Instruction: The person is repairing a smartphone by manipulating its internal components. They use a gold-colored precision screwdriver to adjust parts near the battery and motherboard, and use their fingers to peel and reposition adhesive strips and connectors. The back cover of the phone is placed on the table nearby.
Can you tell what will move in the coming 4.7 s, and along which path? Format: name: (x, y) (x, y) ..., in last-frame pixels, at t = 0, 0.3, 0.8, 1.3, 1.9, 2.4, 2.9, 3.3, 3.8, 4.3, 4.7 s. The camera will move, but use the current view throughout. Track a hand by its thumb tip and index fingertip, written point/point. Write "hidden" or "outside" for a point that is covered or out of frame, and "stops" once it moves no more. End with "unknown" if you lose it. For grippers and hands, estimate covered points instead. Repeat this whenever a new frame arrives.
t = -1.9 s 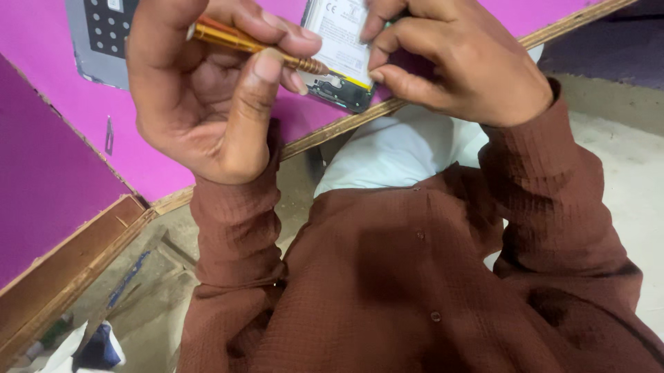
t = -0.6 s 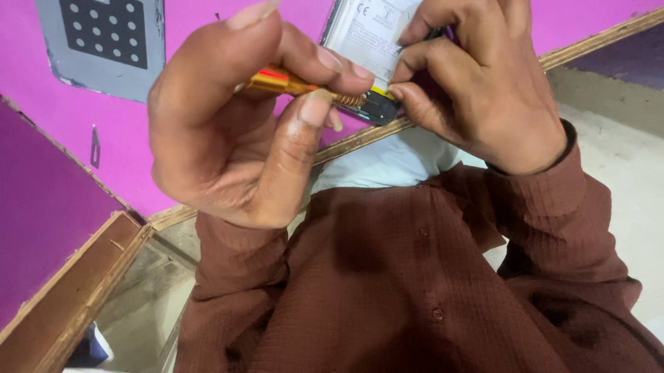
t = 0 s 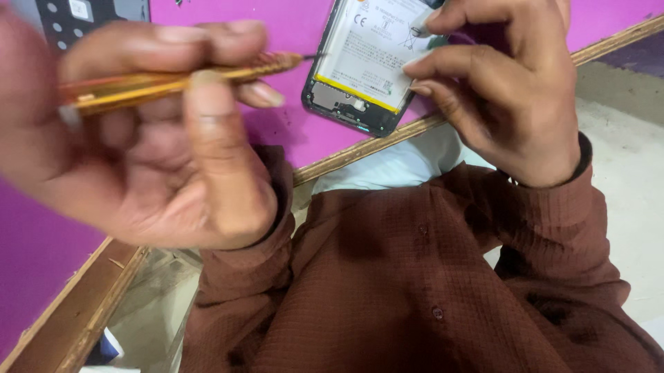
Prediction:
gold precision screwdriver: (192, 83) (154, 72) (166, 52) (85, 68) hidden hidden outside outside outside outside outside
opened smartphone with exposed battery: (382, 29) (382, 25) (381, 24) outside stops
left hand: (208, 76)/(13, 36) (155, 69)/outside (165, 45)/outside (161, 34)/outside outside/(120, 4) outside outside outside outside outside outside
right hand: (438, 88)/(431, 74) (435, 98)/(423, 79) (397, 106)/(410, 89) (531, 131)/(557, 114) (512, 140)/(572, 135) outside outside outside outside outside outside

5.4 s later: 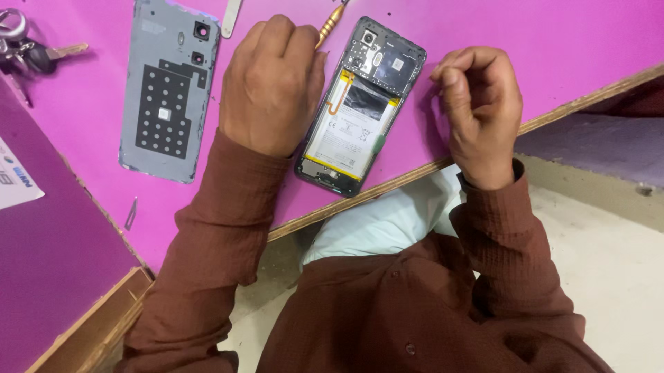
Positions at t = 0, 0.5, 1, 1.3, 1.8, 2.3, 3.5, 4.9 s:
gold precision screwdriver: (325, 31) (305, 62) stops
opened smartphone with exposed battery: (360, 107) (360, 107) (361, 111) (354, 116) stops
left hand: (315, 57)/(306, 52) (387, 137)/(336, 68) (370, 150)/(354, 46) (360, 157)/(364, 55) (353, 157)/(367, 56) (351, 157)/(365, 61) (344, 155)/(359, 66) (344, 151)/(359, 75)
right hand: (444, 71)/(447, 73) (427, 87)/(454, 78) (429, 101)/(450, 89) (414, 117)/(433, 104) (403, 130)/(410, 120) (409, 134)/(425, 119) (412, 129)/(404, 119) (408, 131)/(424, 123)

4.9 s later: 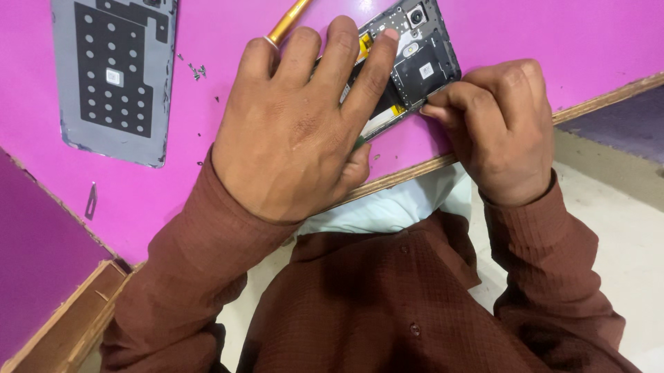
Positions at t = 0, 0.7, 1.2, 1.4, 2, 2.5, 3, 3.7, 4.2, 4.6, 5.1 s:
opened smartphone with exposed battery: (360, 87) (359, 86) (358, 87) (358, 86) (359, 85) (358, 85) (356, 84) (358, 81) (364, 68) (349, 90) (349, 90)
left hand: (350, 132)/(381, 32) (344, 130)/(372, 31) (344, 133)/(368, 32) (343, 131)/(366, 33) (343, 129)/(369, 30) (346, 130)/(371, 31) (348, 129)/(373, 30) (347, 127)/(373, 25) (351, 130)/(356, 25) (175, 96)/(170, 79) (174, 82)/(172, 76)
right hand: (428, 106)/(449, 98) (430, 107)/(447, 95) (423, 106)/(434, 95) (423, 109)/(437, 93) (423, 104)/(430, 91) (422, 97)/(424, 88) (423, 99)/(424, 92) (425, 101)/(436, 89) (449, 97)/(446, 91) (428, 108)/(444, 102) (416, 121)/(481, 33)

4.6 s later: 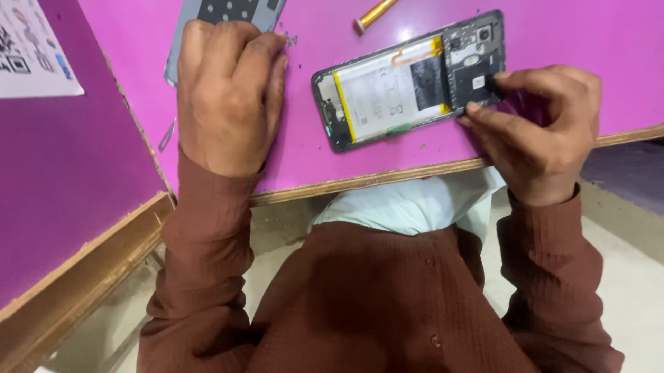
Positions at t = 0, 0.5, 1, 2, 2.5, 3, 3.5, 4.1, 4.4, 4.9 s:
left hand: (271, 61)/(274, 45) (272, 51)/(273, 46) (264, 48)/(261, 42) (425, 49)/outside (405, 47)/(490, 6) (413, 50)/(486, 2) (398, 61)/(465, 14) (391, 67)/(461, 29) (404, 69)/(468, 38) (420, 73)/(479, 35)
right hand: (467, 116)/(483, 112) (456, 123)/(526, 52) (453, 131)/(510, 63) (450, 131)/(496, 76) (454, 132)/(493, 79) (454, 130)/(493, 83) (454, 129)/(492, 83) (454, 124)/(492, 80) stops

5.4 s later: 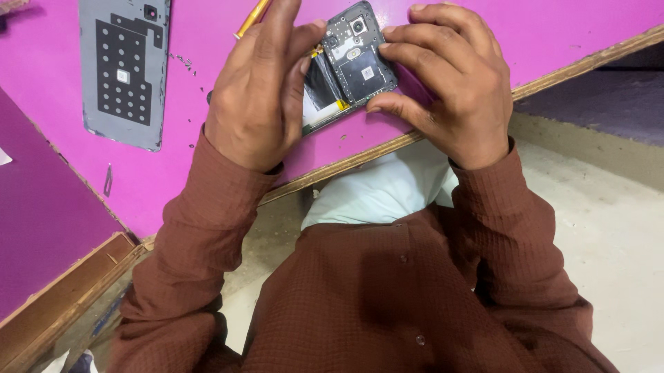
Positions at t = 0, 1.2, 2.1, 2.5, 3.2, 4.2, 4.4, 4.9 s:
left hand: (289, 58)/outside (299, 80)/(319, 17) (295, 88)/(317, 36) (291, 61)/(300, 7) (109, 37)/(79, 3) (193, 64)/(176, 58) (189, 62)/(169, 56) (192, 64)/(177, 62)
right hand: (373, 108)/(391, 55) (377, 115)/(393, 64) (372, 113)/(382, 59) (371, 111)/(386, 60) (372, 115)/(386, 38) (381, 131)/(380, 57) (385, 127)/(394, 48) (388, 106)/(397, 37)

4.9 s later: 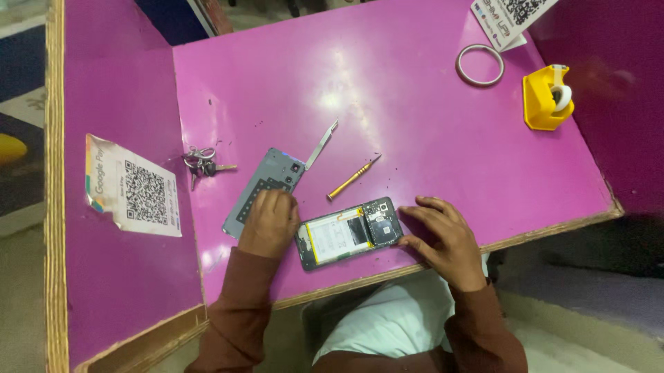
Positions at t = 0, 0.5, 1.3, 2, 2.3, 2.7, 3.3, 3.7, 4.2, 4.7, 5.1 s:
left hand: (297, 206)/(293, 204) (291, 210)/(289, 206) (354, 196)/(355, 165) (370, 203)/(381, 171) (373, 202)/(384, 172) (369, 202)/(379, 173) (286, 181)/(285, 176) (299, 203)/(301, 190) (307, 196)/(310, 172) (393, 220)/(391, 177) (382, 205)/(372, 169)
right hand: (401, 243)/(407, 210) (400, 241)/(406, 211) (395, 274)/(413, 202) (388, 256)/(398, 203) (387, 257)/(397, 203) (387, 258)/(398, 204) (387, 257)/(396, 204) (386, 255)/(396, 204) (387, 257)/(397, 205) (397, 222)/(402, 211) (393, 211)/(399, 207)

